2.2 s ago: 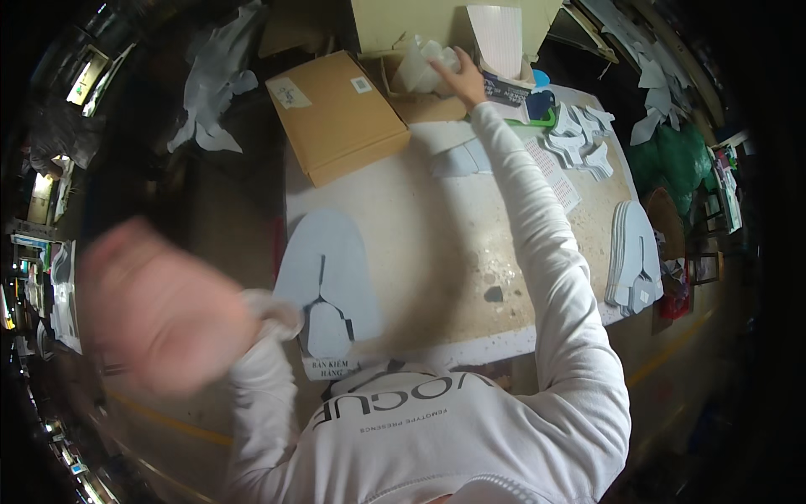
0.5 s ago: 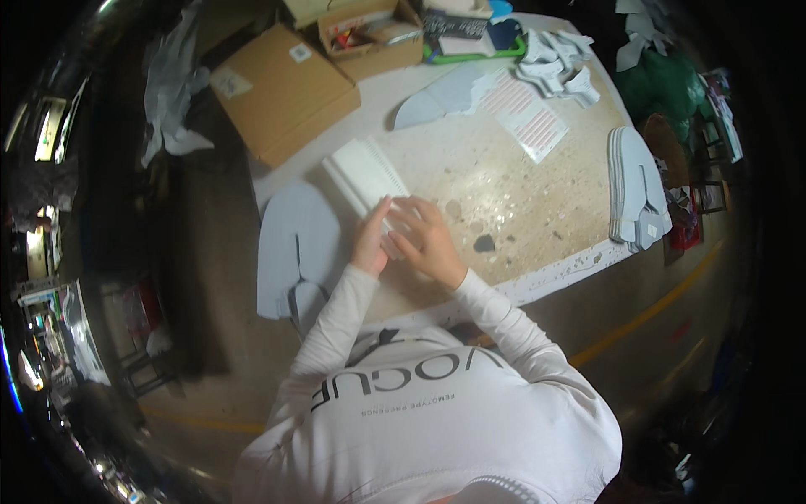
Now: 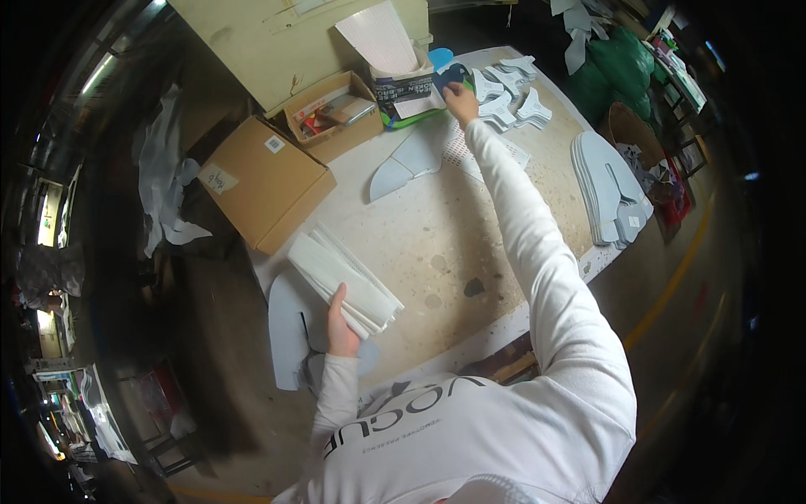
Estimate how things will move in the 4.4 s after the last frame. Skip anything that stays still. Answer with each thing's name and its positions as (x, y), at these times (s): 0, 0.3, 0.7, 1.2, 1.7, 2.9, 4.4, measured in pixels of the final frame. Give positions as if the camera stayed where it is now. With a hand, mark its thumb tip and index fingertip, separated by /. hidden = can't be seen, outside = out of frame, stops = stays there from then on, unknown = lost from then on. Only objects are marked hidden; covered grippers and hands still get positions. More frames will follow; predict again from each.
stack of white sticker sheets: (345, 280) (359, 289) (359, 288) (362, 287) (344, 299) (305, 496) outside
black printed box holding pink sheets: (404, 91) (400, 89) (414, 96) (329, 110) (331, 100) hidden hidden
pink sticker sheets: (414, 107) (414, 107) (414, 107) (414, 107) (406, 86) (220, 499) outside
left hand: (342, 285)/(349, 278) (355, 292)/(361, 285) (358, 292)/(363, 284) (360, 289)/(365, 282) (339, 302)/(348, 294) outside/(294, 497) outside
right hand: (438, 81)/(445, 79) (417, 62)/(421, 73) (444, 72)/(439, 76) (341, 64)/(346, 77) (408, 63)/(423, 63) (214, 480)/(212, 475) unknown

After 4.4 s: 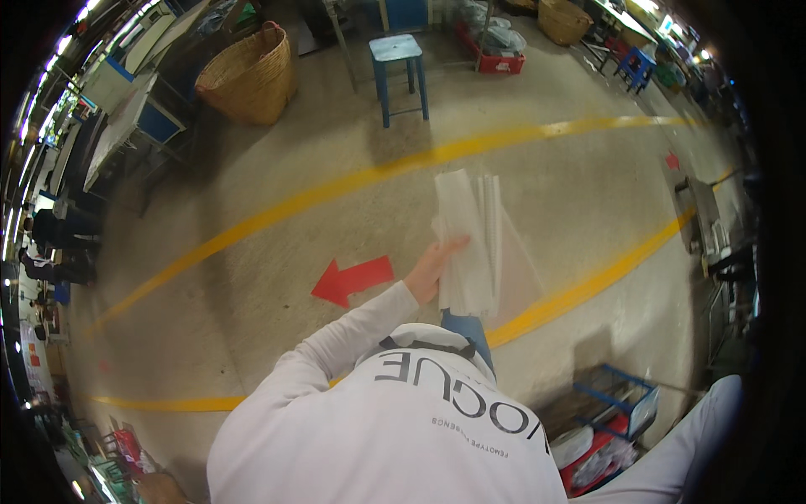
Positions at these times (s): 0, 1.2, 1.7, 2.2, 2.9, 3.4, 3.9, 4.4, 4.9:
stack of white sticker sheets: (467, 242) outside outside outside outside outside outside stops
pink sticker sheets: (514, 262) (531, 8) outside outside outside outside outside outside outside
left hand: (462, 238)/(470, 237) (506, 8)/(508, 16) outside outside outside outside outside outside outside

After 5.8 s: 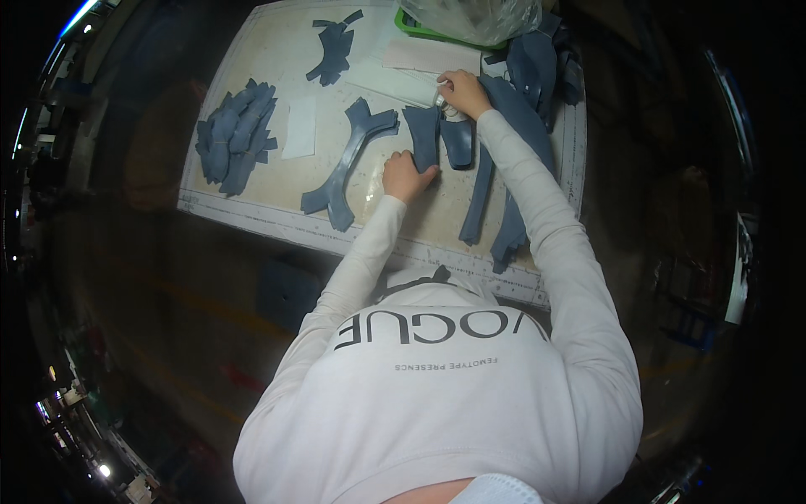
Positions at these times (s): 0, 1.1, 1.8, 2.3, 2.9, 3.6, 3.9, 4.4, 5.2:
single white sticker sheet: hidden hidden (419, 180) (412, 235) (412, 236) (413, 233) (412, 233) (412, 237) (413, 241)
stack of flared blue pieces: (423, 136) (407, 170) stops
left hand: (435, 170)/(409, 164) (398, 186)/(393, 164) (405, 169)/(409, 151) (417, 229)/(413, 222) (411, 234)/(404, 230) (412, 219)/(406, 220) (411, 221)/(405, 223) (414, 225)/(407, 226) (422, 222)/(420, 227)
right hand: (440, 90)/(438, 82) (424, 97)/(424, 83) (449, 162)/(452, 157) (443, 217)/(440, 208) (437, 228)/(437, 218) (442, 212)/(440, 206) (441, 215)/(442, 211) (436, 225)/(435, 202) (438, 223)/(440, 216)

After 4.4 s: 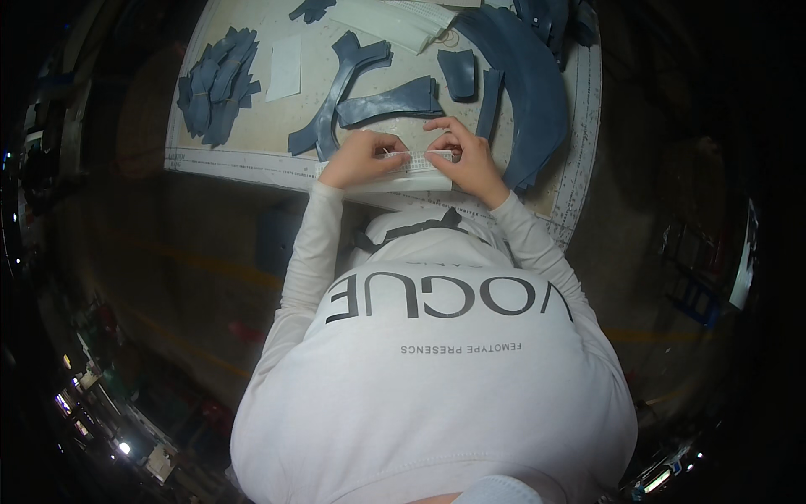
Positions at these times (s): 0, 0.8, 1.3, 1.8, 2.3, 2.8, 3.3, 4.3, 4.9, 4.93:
single white sticker sheet: (405, 171) (406, 176) (408, 175) (409, 176) (413, 175) (411, 174) (409, 177) (415, 191) stops
stack of flared blue pieces: (392, 102) (392, 102) (392, 102) (392, 102) (392, 102) (392, 102) (392, 102) (405, 102) (411, 120) (410, 120)
left hand: (406, 158)/(400, 159) (416, 154)/(414, 159) (411, 157)/(408, 162) (411, 156)/(407, 164) (410, 160)/(406, 163) (410, 157)/(409, 162) (410, 164)/(410, 167) (409, 121)/(407, 84) (420, 136)/(417, 99) (422, 138)/(419, 102)
right hand: (430, 157)/(429, 132) (432, 153)/(434, 146) (432, 154)/(419, 125) (429, 159)/(419, 129) (441, 155)/(430, 113) (434, 154)/(417, 128) (429, 161)/(409, 128) (470, 111)/(464, 99) (439, 121)/(442, 114) (437, 120)/(440, 114)

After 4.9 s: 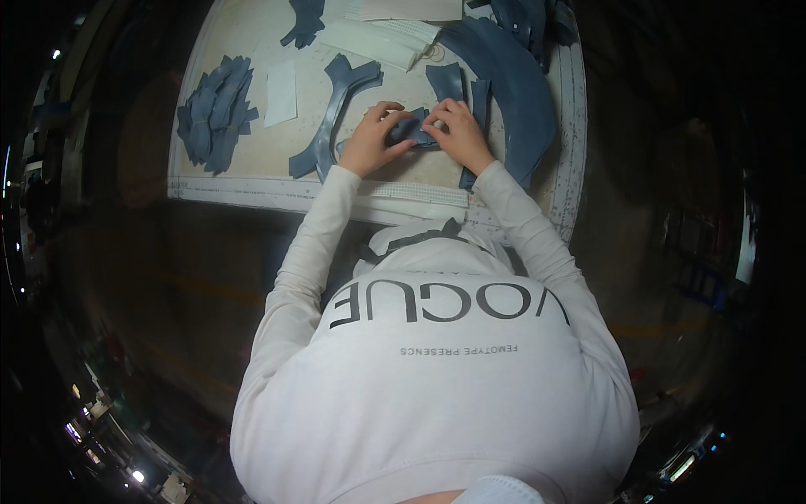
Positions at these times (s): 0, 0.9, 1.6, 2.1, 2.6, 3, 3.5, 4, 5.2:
left hand: (413, 147)/(408, 113) (412, 143)/(411, 125) stops
right hand: (426, 129)/(429, 122) (426, 132)/(424, 127) (430, 125)/(420, 108) (428, 129)/(419, 108) (438, 120)/(430, 93) (435, 125)/(416, 104) (427, 123)/(423, 106) (444, 113)/(439, 103) (442, 108)/(439, 101)

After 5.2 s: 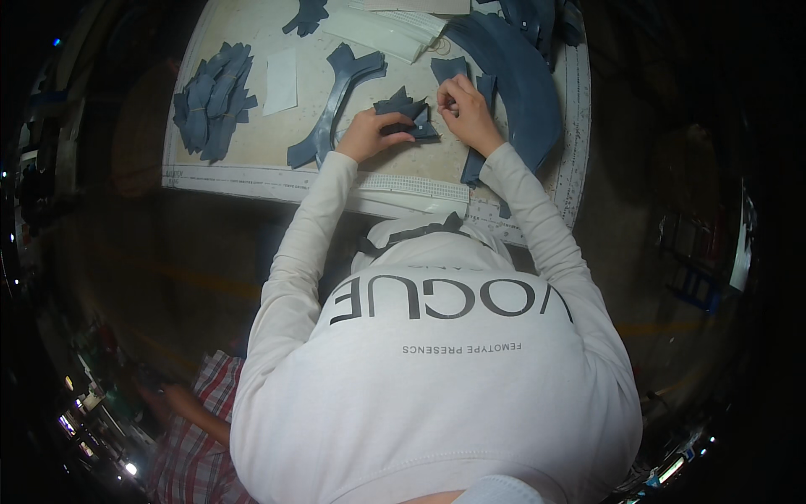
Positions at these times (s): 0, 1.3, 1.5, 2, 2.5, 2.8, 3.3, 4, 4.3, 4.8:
stack of flared blue pieces: (401, 120) (401, 120) (390, 91) (387, 106) stops
stack of narrow blue strips: (474, 161) (474, 161) (474, 161) (474, 161) (473, 156) (475, 137) (464, 115) (475, 135) (477, 144) (476, 163)
left hand: (413, 142)/(409, 124) (405, 120)/(396, 89) (369, 104)/(361, 93) (401, 173)/(398, 166) (462, 147)/(460, 135) (469, 145)/(460, 136) (460, 113)/(473, 121) (475, 168)/(462, 149) (476, 166)/(467, 144) (425, 181)/(421, 172)
right hand: (444, 109)/(441, 102) (417, 108)/(419, 113) (419, 82)/(419, 74) (426, 87)/(429, 78) (462, 116)/(473, 106) (466, 115)/(470, 111) (463, 103)/(466, 97) (487, 95)/(488, 91) (470, 104)/(485, 77) (465, 112)/(475, 86)

